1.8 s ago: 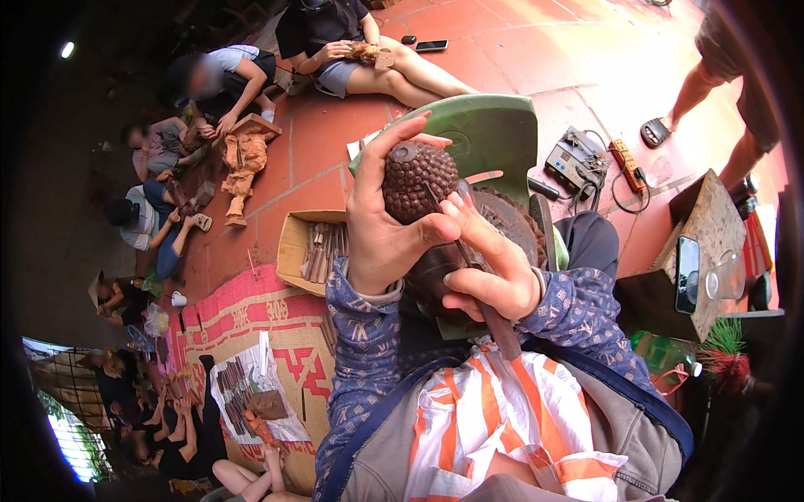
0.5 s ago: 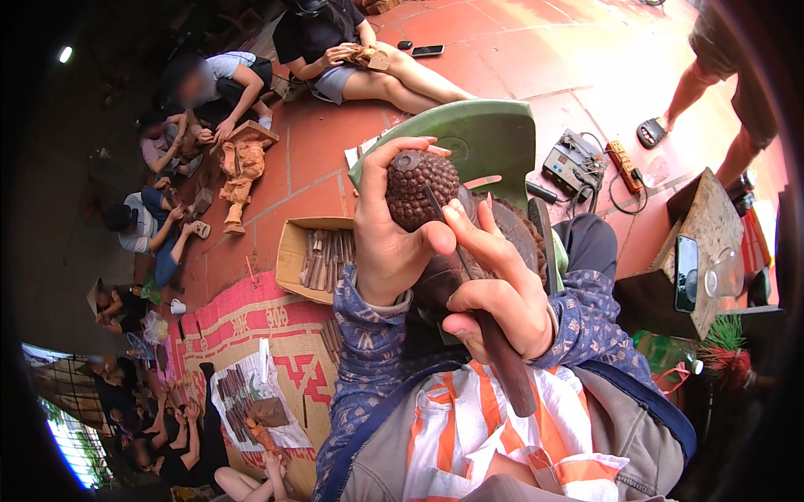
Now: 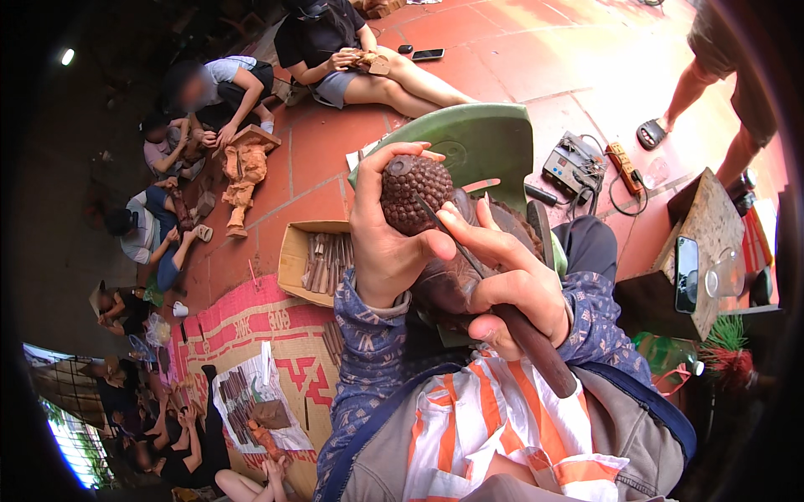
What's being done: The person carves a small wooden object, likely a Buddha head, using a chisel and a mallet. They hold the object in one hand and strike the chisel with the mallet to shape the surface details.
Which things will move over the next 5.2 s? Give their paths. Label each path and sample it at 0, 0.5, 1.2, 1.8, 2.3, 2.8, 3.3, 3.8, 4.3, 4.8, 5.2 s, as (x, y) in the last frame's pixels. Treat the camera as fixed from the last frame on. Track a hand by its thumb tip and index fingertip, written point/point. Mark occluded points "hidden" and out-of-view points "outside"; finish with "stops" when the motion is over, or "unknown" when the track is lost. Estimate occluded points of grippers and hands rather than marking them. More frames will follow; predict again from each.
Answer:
wooden-handled chisel: (509, 316) (526, 290) (509, 288) (509, 290) (501, 310) (533, 252) (543, 232) (552, 238) (579, 225) (539, 261) (535, 275)
left hand: (461, 253)/(408, 142) (471, 247)/(410, 144) (467, 244)/(405, 146) (466, 239)/(403, 146) (456, 240)/(400, 145) (471, 227)/(409, 146) (471, 210)/(410, 148) (464, 210)/(413, 152) (474, 232)/(410, 150) (474, 221)/(418, 148) (471, 222)/(414, 148)
right hand: (468, 346)/(473, 301) (489, 335)/(489, 298) (517, 315)/(469, 278) (512, 308)/(472, 284) (474, 366)/(468, 291) (514, 270)/(502, 265) (539, 258)/(523, 249) (518, 264)/(524, 245) (580, 252)/(545, 235) (505, 290)/(515, 262) (496, 302)/(514, 269)

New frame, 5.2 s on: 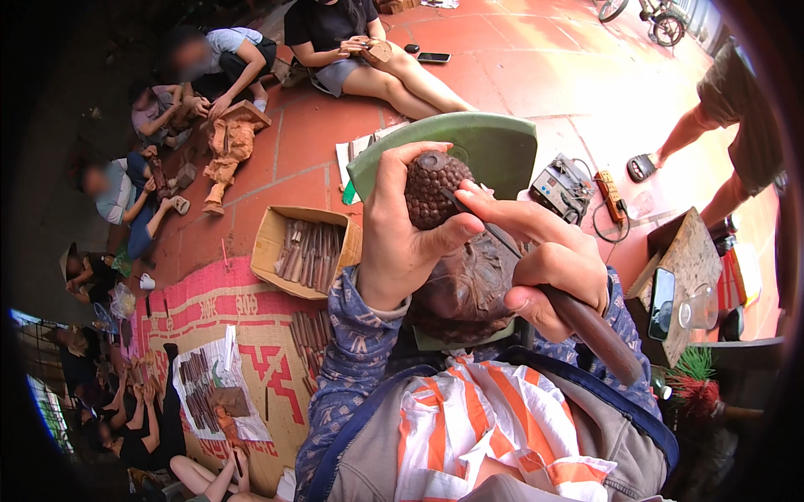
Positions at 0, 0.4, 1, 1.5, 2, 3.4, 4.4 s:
wooden-handled chisel: (549, 289) (538, 311) (506, 327) (496, 336) (517, 330) (558, 270) (586, 278)
left hand: (496, 229)/(438, 145) (493, 243)/(436, 143) (485, 252)/(441, 142) (484, 244)/(440, 141) (490, 253)/(437, 139) (486, 254)/(420, 144) (466, 296)/(452, 284)
right hand: (513, 311)/(525, 281) (487, 323)/(515, 278) (456, 307)/(493, 293) (441, 312)/(485, 293) (459, 331)/(486, 296) (538, 279)/(516, 252) (534, 303)/(515, 287)

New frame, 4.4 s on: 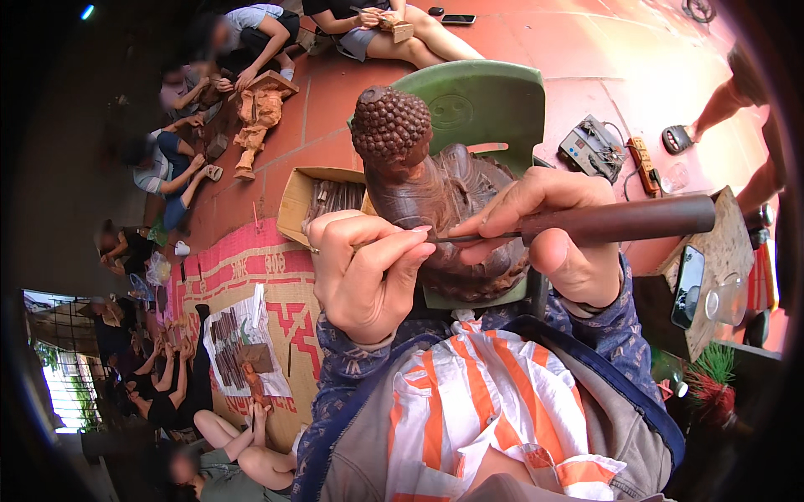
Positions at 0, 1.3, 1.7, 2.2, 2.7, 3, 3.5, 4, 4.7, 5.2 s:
dark wooden Buddha statue: (433, 198) (443, 208) (450, 206) (452, 207) (452, 206) (449, 207) (452, 210) (450, 210) (454, 210) (433, 198)
wooden-handled chisel: (565, 226) (433, 62) (438, 60) (541, 58) (542, 54) (514, 41) (557, 72) (559, 108) (480, 30) (564, 169)
left hand: (438, 242)/(419, 228) (427, 197)/(380, 141) (434, 192)/(382, 131) (431, 195)/(381, 136) (433, 195)/(383, 136) (435, 192)/(383, 135) (432, 188)/(379, 131) (431, 191)/(381, 133) (435, 184)/(388, 129) (442, 224)/(411, 204)
right hand: (494, 249)/(481, 232) (415, 102)/(425, 93) (450, 17)/(451, 4) (472, 71)/(477, 76) (455, 91)/(469, 86) (415, 107)/(438, 99) (478, 83)/(475, 85) (467, 110)/(468, 103) (484, 34)/(473, 27) (476, 196)/(489, 187)

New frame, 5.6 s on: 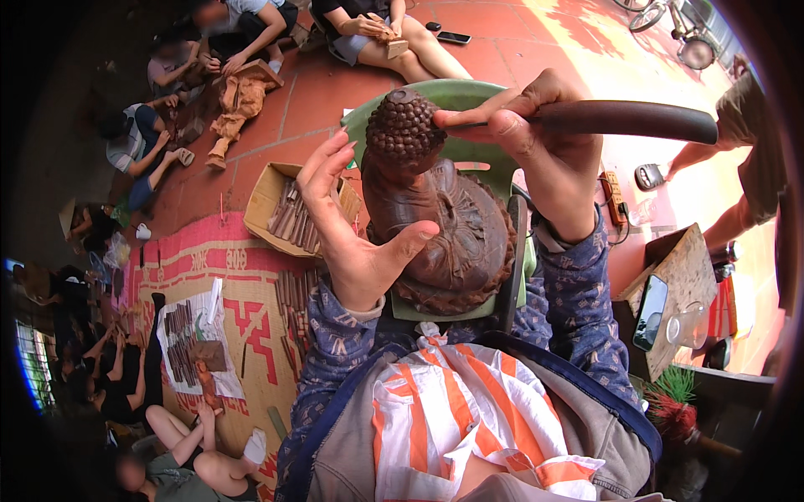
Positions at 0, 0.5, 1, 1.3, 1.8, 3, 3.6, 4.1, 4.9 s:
wooden-handled chisel: (572, 118) (576, 81) (601, 152) (554, 235) (550, 196) (581, 126) (531, 240) (510, 246) (583, 215)
left hand: (436, 222)/(349, 155) (438, 205)/(363, 127) (441, 218)/(360, 141) (420, 228)/(396, 221) (448, 185)/(361, 92) (436, 168)/(392, 107) stops
right hand: (486, 122)/(496, 118) (462, 107)/(476, 103) (519, 168)/(528, 156) (473, 237)/(498, 231) (475, 171)/(500, 168) (528, 133)/(545, 133) (451, 189)/(484, 193) (451, 192)/(481, 194) (513, 232)/(535, 220)

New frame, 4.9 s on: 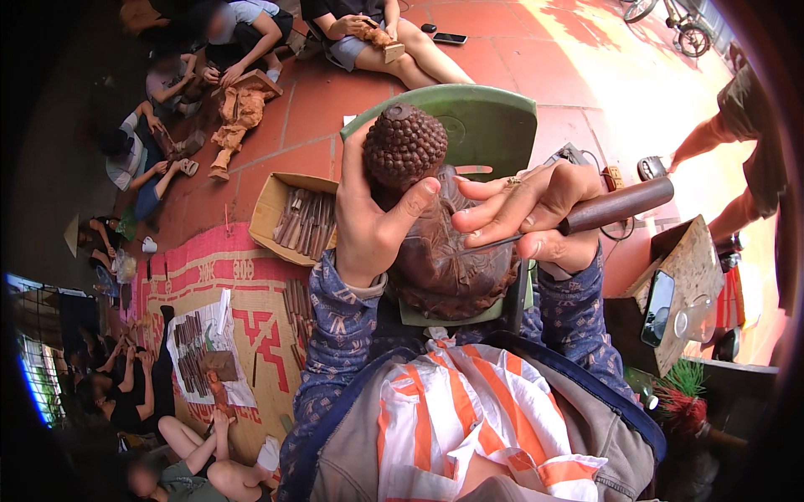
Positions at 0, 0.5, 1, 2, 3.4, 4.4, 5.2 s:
dark wooden Buddha statue: (440, 220) (413, 187) stops
wooden-handled chisel: (580, 218) (593, 345) (540, 269) (544, 217) (559, 206) (539, 231) (534, 227)
dark wooden mallet: (518, 289) (518, 289) (518, 289) (581, 171) (687, 211) (640, 259) (631, 261)
left hand: (435, 180)/(392, 119) (550, 342)/(572, 301) (564, 304)/(592, 279) (586, 266)/(591, 221) (597, 250)/(607, 198) (586, 284)/(578, 248) (577, 276)/(577, 234)
right hand: (511, 238)/(533, 225) (500, 292)/(508, 288) (513, 291)/(526, 261) (555, 269)/(568, 245) (608, 249)/(627, 240) (609, 285)/(615, 264) (580, 253)/(595, 257)

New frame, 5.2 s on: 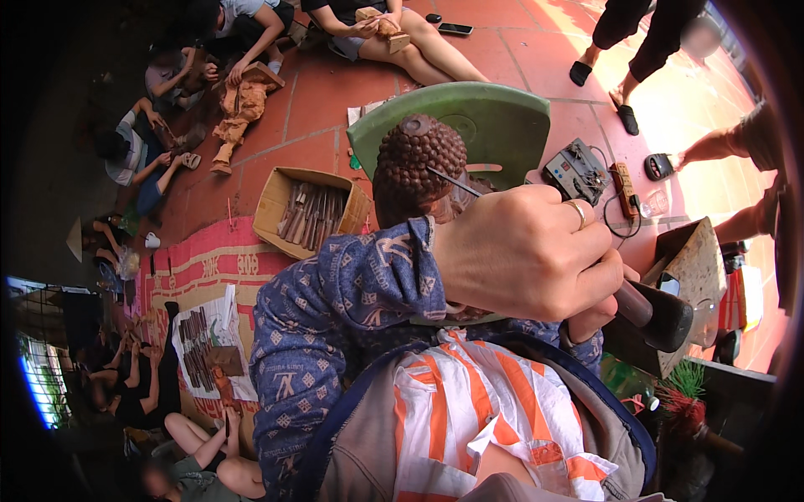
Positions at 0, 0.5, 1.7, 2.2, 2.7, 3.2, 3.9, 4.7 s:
wooden-handled chisel: (553, 245) (551, 247) (551, 245) (567, 273) (502, 316) (484, 292) (515, 312) (547, 309)
dark wooden mallet: (653, 311) (657, 297) (650, 314) (662, 322) (634, 347) (566, 372) (592, 356) (541, 222)
left hand: (592, 296)/(596, 256) (594, 294)/(589, 259) (601, 295)/(591, 251) (603, 348)/(591, 294) (541, 408)/(509, 337) (497, 344)/(473, 320) (549, 359)/(563, 330) (553, 313)/(587, 294)
right hand: (592, 261)/(606, 265) (587, 265)/(603, 254) (599, 271)/(611, 271) (598, 278)/(608, 278) (600, 284)/(625, 293) (578, 301)/(600, 322) (564, 295)/(589, 304) (536, 276)/(560, 256)

